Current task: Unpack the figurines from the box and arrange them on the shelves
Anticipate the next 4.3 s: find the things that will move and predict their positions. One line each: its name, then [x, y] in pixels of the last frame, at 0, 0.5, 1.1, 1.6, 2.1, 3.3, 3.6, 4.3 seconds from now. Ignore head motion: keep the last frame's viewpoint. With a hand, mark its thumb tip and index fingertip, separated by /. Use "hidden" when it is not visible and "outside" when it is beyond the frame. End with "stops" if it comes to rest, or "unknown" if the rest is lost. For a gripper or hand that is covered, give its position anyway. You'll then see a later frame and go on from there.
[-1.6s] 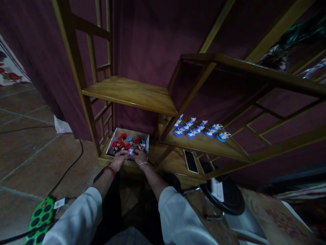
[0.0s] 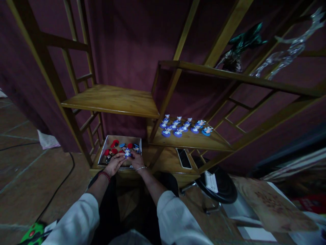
white figurine on purple base: [127, 153] [127, 155] [127, 156] [130, 161] [141, 163] [170, 163] [182, 161] [203, 151]
left hand: [126, 157]/[124, 155] [124, 157]/[122, 156] [124, 158]/[122, 158] [129, 163]/[127, 163] [141, 168]/[138, 165] [172, 166]/[165, 164] [182, 162]/[175, 163] [198, 153]/[197, 152]
right hand: [127, 158]/[128, 153] [126, 158]/[127, 153] [125, 161]/[126, 156] [129, 166]/[129, 162] [141, 168]/[141, 162] [170, 170]/[169, 161] [181, 168]/[180, 159] [203, 158]/[201, 151]

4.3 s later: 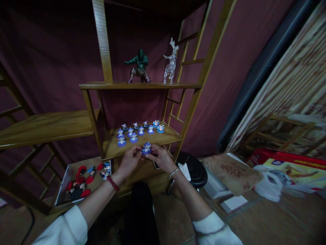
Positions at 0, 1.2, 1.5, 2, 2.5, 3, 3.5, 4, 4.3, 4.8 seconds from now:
white figurine on purple base: [147, 148] [148, 135] stops
left hand: [143, 152]/[143, 151] [150, 151]/[149, 141] [150, 151]/[148, 141] [149, 151]/[148, 142] [149, 149]/[148, 142] [141, 147]/[144, 140] [135, 140]/[134, 128] [136, 140]/[135, 128] stops
right hand: [146, 155]/[145, 149] [148, 140]/[148, 137] [147, 139]/[148, 137] stops

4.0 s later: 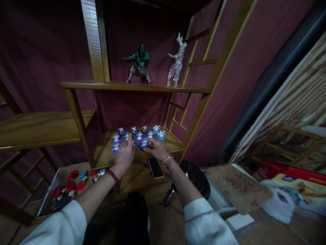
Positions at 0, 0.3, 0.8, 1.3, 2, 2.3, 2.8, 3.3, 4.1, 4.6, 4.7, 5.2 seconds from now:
left hand: [132, 147]/[131, 134] [132, 150]/[132, 135] [133, 150]/[131, 136] [133, 151]/[132, 137] [131, 154]/[129, 139] [116, 161]/[120, 152] [118, 153]/[109, 138] [117, 151]/[113, 137] [117, 153]/[112, 138] [106, 180]/[116, 175] [104, 183]/[115, 178] [93, 197]/[105, 190]
right hand: [144, 149]/[144, 141] [144, 150]/[144, 140] [144, 150]/[144, 142] [144, 150]/[147, 148] [144, 149]/[148, 148] [143, 149]/[147, 148] [143, 149]/[147, 148] [143, 149]/[146, 148] [143, 150]/[144, 140] [152, 148]/[152, 145] [150, 153]/[149, 152] [101, 191]/[98, 193]

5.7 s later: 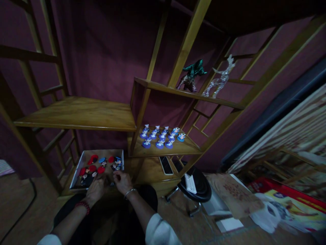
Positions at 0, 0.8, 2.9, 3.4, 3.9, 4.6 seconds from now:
left hand: [104, 183]/[109, 180] [88, 181]/[91, 176] [96, 170]/[98, 166] unknown
right hand: [116, 176]/[112, 173] [115, 172]/[112, 167] [111, 176]/[111, 172] [109, 177]/[110, 173] stops

